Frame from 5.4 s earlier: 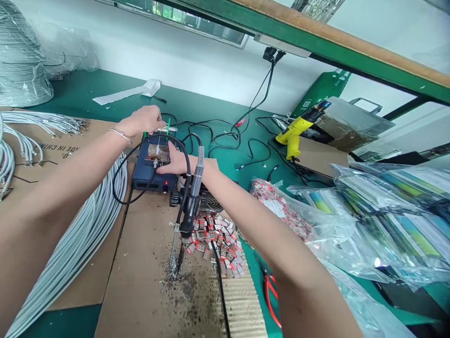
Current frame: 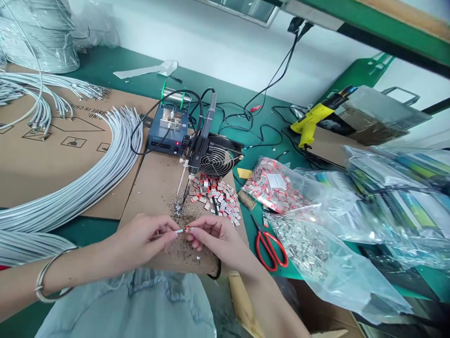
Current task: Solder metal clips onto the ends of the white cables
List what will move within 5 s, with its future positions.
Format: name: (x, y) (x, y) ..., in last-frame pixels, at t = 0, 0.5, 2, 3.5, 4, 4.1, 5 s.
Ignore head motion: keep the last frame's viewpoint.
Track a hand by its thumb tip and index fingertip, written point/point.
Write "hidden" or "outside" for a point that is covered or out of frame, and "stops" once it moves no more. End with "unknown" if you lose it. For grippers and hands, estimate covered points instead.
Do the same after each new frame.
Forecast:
white cable: (163, 235) (137, 236) (141, 231) hidden hidden hidden hidden
white cable: hidden hidden hidden hidden (52, 167) (68, 183) (176, 287)
metal clip with red edge: (188, 229) (183, 215) (183, 212) hidden hidden hidden hidden
left hand: (177, 233)/(179, 241) (176, 216)/(172, 224) (176, 212)/(174, 220) (96, 185)/(92, 177) (60, 155)/(63, 159) unknown
right hand: (188, 228)/(185, 231) (181, 214)/(183, 214) (185, 212)/(185, 210) unknown

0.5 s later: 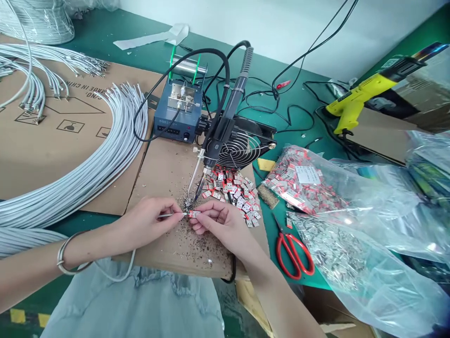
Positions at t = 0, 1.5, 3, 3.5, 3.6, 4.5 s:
white cable: hidden hidden hidden (38, 157) (57, 176) (186, 307)
left hand: (186, 215)/(181, 223) (185, 210)/(183, 218) (93, 178)/(89, 168) (44, 142)/(53, 147) unknown

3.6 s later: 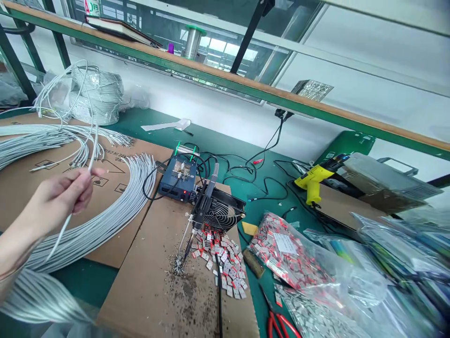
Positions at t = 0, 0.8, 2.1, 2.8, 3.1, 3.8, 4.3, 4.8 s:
white cable: (89, 220) outside outside outside outside outside outside (126, 313)

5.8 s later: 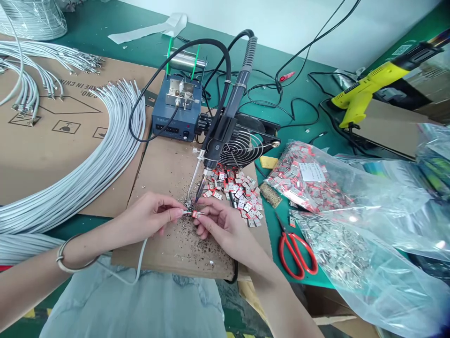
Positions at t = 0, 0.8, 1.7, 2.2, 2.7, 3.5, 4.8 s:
left hand: (184, 211)/(185, 219) (187, 208)/(193, 212) (188, 206)/(190, 213) (187, 207)/(188, 216) (188, 209)/(192, 212) stops

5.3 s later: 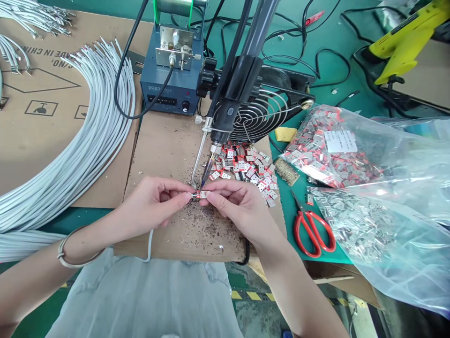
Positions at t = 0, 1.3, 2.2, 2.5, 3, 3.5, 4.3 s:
white cable: (150, 236) (152, 236) (152, 235) (151, 236) (152, 237) (152, 238) (153, 277)
metal clip with red edge: (202, 194) (203, 195) (203, 194) (203, 195) (203, 196) (204, 197) (216, 232)
left hand: (191, 196)/(199, 196) (193, 197)/(199, 198) (192, 197)/(197, 198) (192, 197)/(193, 200) (189, 199)/(189, 201) (188, 199)/(191, 201) (198, 235)/(199, 236)
right hand: (203, 194)/(200, 191) (203, 195)/(202, 192) (204, 194)/(202, 190) (203, 197)/(200, 193) (203, 195)/(201, 191) (204, 196)/(203, 194) (216, 230)/(212, 226)

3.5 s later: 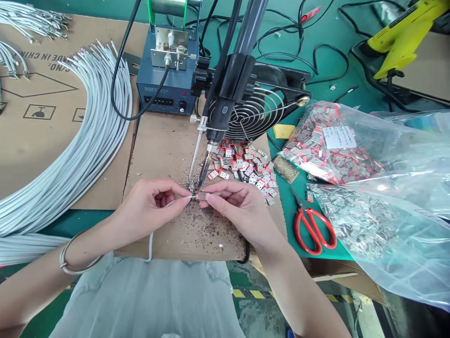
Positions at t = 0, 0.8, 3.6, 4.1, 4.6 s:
white cable: (151, 238) (152, 277) hidden hidden hidden
metal clip with red edge: (202, 196) (215, 231) hidden hidden hidden
brown cleaning sponge: (285, 169) (285, 169) (223, 202) (299, 170) (299, 170)
left hand: (187, 199)/(190, 200) (197, 235)/(198, 236) unknown
right hand: (202, 196)/(201, 193) (214, 229)/(211, 225) (219, 207)/(218, 204) (358, 232)/(366, 255) (312, 270)/(331, 309)

